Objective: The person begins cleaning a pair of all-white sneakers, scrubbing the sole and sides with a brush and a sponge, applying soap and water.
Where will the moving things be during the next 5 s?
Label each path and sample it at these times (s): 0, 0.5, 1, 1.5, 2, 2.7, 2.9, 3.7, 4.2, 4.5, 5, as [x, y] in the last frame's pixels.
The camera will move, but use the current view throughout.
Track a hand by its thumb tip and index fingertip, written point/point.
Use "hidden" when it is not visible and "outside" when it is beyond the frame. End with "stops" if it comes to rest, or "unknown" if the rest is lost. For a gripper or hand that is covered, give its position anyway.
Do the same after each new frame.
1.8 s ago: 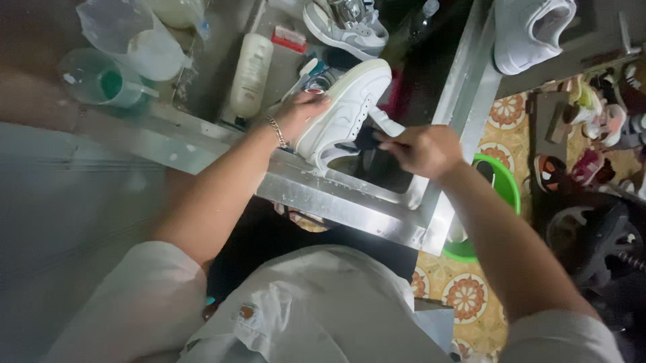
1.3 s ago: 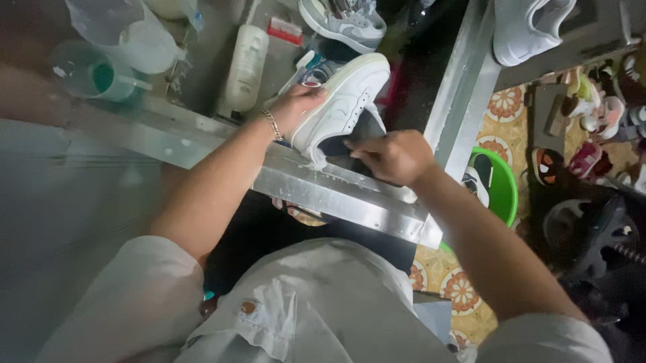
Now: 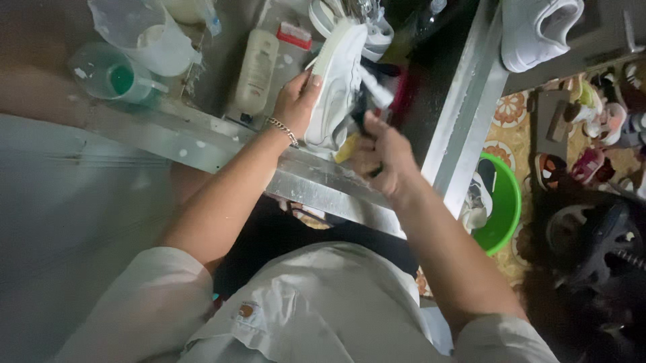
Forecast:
white laceless sneaker: [337, 85] [331, 92] [347, 106] [380, 111] [393, 112] [412, 109] [414, 107] [404, 99] stops
black scrubbing brush: [361, 117] [379, 119] [389, 111] [426, 109] [435, 116] [456, 119] [458, 115] [450, 106] [453, 104] [450, 101] [451, 98]
white laceless sneaker: hidden hidden hidden outside outside [319, 75] [306, 56] [333, 88] [333, 88] [333, 88] [324, 92]
left hand: [321, 77]/[324, 80] [314, 75]/[320, 78] [330, 85]/[332, 98] outside outside [289, 77]/[271, 58] [317, 70]/[307, 35] outside outside [322, 90]/[322, 79] [317, 84]/[304, 76]
right hand: [366, 115]/[367, 137] [386, 141]/[397, 135] [347, 140]/[346, 128] [394, 140]/[391, 126] [400, 130]/[401, 127] [415, 122]/[420, 113] [415, 120]/[424, 113] [411, 123]/[416, 121] [413, 118]/[416, 113] [412, 115]/[412, 105] [415, 106]/[418, 100]

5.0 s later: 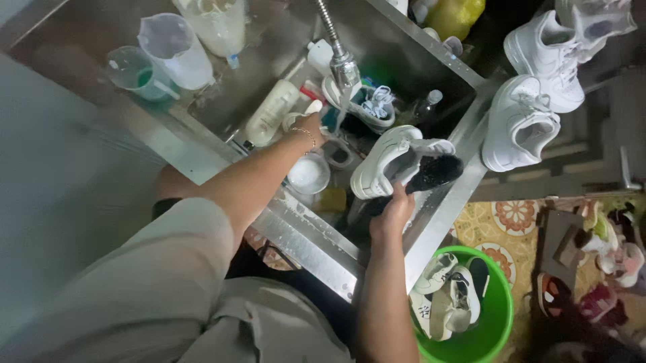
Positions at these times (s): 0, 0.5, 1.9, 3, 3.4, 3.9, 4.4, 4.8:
white laceless sneaker: [388, 163] [382, 162] [305, 134] [341, 155] [338, 154] [337, 158] [341, 158] [337, 145]
black scrubbing brush: [428, 175] [423, 175] hidden [341, 189] [346, 184] [337, 194] [348, 192] [319, 204]
white laceless sneaker: [327, 144] [322, 131] [278, 118] stops
left hand: [323, 136]/[314, 126] [337, 117]/[325, 123] [285, 124]/[306, 137] [336, 146]/[330, 159] [333, 145]/[328, 159] [339, 144]/[335, 156] [337, 149]/[331, 160] [325, 140]/[331, 142]
right hand: [391, 173]/[401, 171] [391, 176]/[398, 179] [329, 182]/[328, 177] [348, 202]/[353, 201] [353, 200]/[355, 196] [348, 198]/[353, 197] [367, 198]/[371, 200] [326, 204]/[325, 216]

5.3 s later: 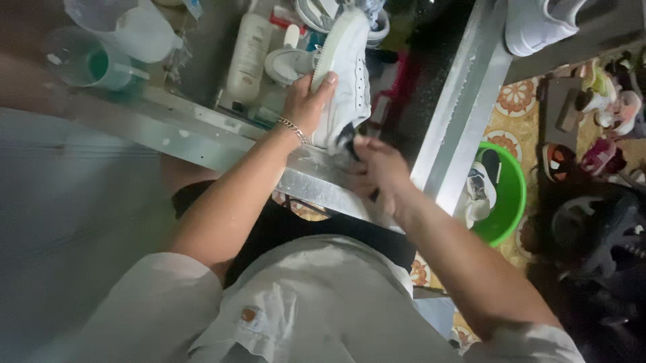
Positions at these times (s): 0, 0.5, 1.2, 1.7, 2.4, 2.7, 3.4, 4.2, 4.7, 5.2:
white laceless sneaker: [343, 81] [351, 90] [350, 85] [348, 83] [343, 135] [336, 170] [342, 166] [325, 187] [336, 194] [323, 189]
black scrubbing brush: [350, 142] [352, 143] [342, 155] [348, 161] [361, 135] [351, 167] [337, 160] [311, 188] [339, 196] [313, 187]
left hand: [335, 74]/[331, 91] [340, 80]/[335, 94] [337, 95]/[338, 100] [333, 88]/[332, 102] [340, 100]/[337, 127] [327, 123]/[304, 126] [313, 191]/[312, 139] [311, 199]/[324, 159] [308, 200]/[321, 160] [307, 203]/[322, 162]
right hand: [359, 135]/[355, 143] [367, 147]/[365, 147] [354, 165]/[349, 156] [367, 173]/[361, 170] [403, 153]/[400, 159] [390, 178]/[386, 189] [379, 165]/[364, 163] [354, 198]/[330, 193] [373, 204]/[358, 203] [351, 199]/[338, 197]

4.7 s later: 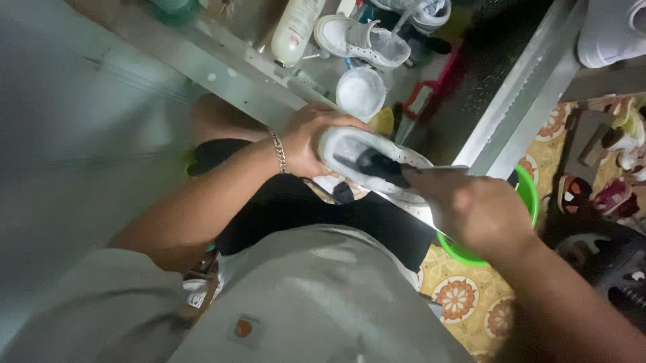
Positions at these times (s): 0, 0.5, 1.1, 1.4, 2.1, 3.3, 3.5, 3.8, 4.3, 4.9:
white laceless sneaker: [376, 166] [365, 158] [363, 154] [363, 155] [362, 154] [396, 141] [358, 118] [332, 131] [318, 125] [316, 131]
black scrubbing brush: [384, 167] [356, 153] [354, 150] [356, 152] [352, 152] [447, 140] [404, 92] [364, 77] [417, 41] [427, 41]
left hand: [343, 168]/[369, 128] [344, 169]/[373, 128] [345, 173]/[370, 130] [350, 173]/[370, 128] [342, 165]/[364, 124] [378, 188]/[352, 145] [356, 186]/[347, 145] [325, 154]/[319, 149] [316, 149]/[305, 153] [317, 155]/[323, 146]
right hand: [420, 182]/[402, 179] [395, 173]/[379, 169] [392, 183]/[376, 154] [394, 179]/[381, 154] [388, 172]/[378, 172] [403, 165]/[437, 155] [374, 149]/[409, 115] [378, 109]/[374, 100] [406, 72]/[401, 81] [391, 12]/[388, 13]

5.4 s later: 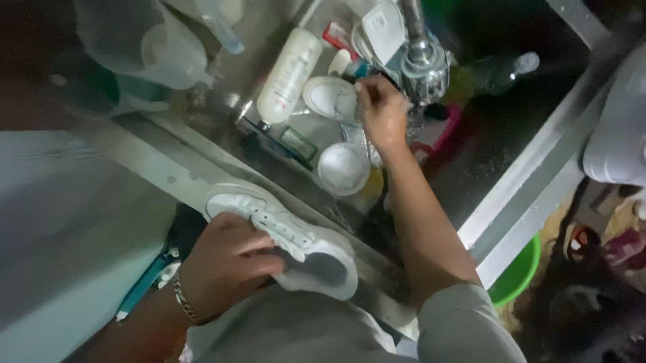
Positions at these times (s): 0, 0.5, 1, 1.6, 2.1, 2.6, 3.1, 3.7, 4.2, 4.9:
white laceless sneaker: [285, 242] [288, 237] [283, 235] [291, 224] [307, 188] [311, 185] stops
small white-headed brush: [340, 63] [367, 99] [398, 142] [354, 154] [416, 199] [361, 221] [387, 214] [370, 208] [367, 212] [392, 214]
left hand: [276, 265]/[276, 273] [278, 260]/[290, 265] [290, 268]/[306, 252] [285, 248]/[289, 243] [330, 204]/[330, 195] [325, 192]/[331, 208] [323, 192]/[326, 208] [331, 192]/[332, 206] [334, 190]/[327, 207] [330, 191]/[333, 202]
right hand: [359, 84]/[357, 86] [354, 78]/[351, 69] [390, 151]/[400, 118] [356, 162]/[358, 155] [424, 224]/[433, 193] [369, 231]/[376, 229] [376, 228]/[387, 230] [382, 218]/[391, 216] [379, 220]/[392, 219] [388, 226]/[394, 226]

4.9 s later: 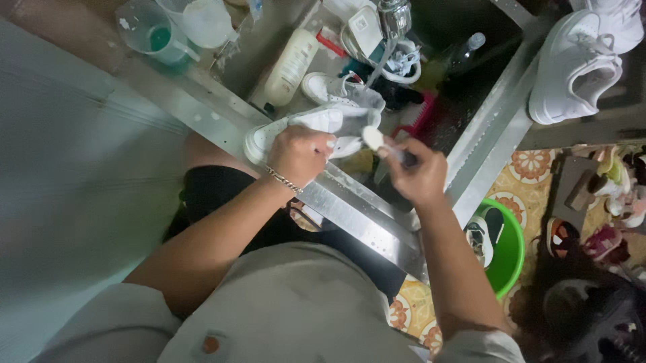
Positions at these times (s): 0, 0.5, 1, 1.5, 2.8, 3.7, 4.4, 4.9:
white laceless sneaker: [311, 132] [312, 130] [311, 131] [315, 132] [367, 107] [387, 90] [394, 82] [395, 79]
small white-headed brush: [380, 143] [369, 147] [363, 149] [362, 145] hidden hidden hidden hidden
left hand: [328, 142]/[331, 148] [324, 141]/[328, 148] [323, 138]/[327, 148] [329, 146]/[328, 158] [362, 83]/[346, 76] [397, 63]/[383, 62] [376, 57]/[370, 53] [380, 43]/[368, 49]
right hand: [377, 157]/[382, 156] [367, 164]/[375, 160] [364, 163]/[374, 161] [376, 154]/[383, 152] [381, 118]/[363, 106] [390, 78]/[402, 66] [436, 83]/[412, 78] [428, 75]/[403, 77]

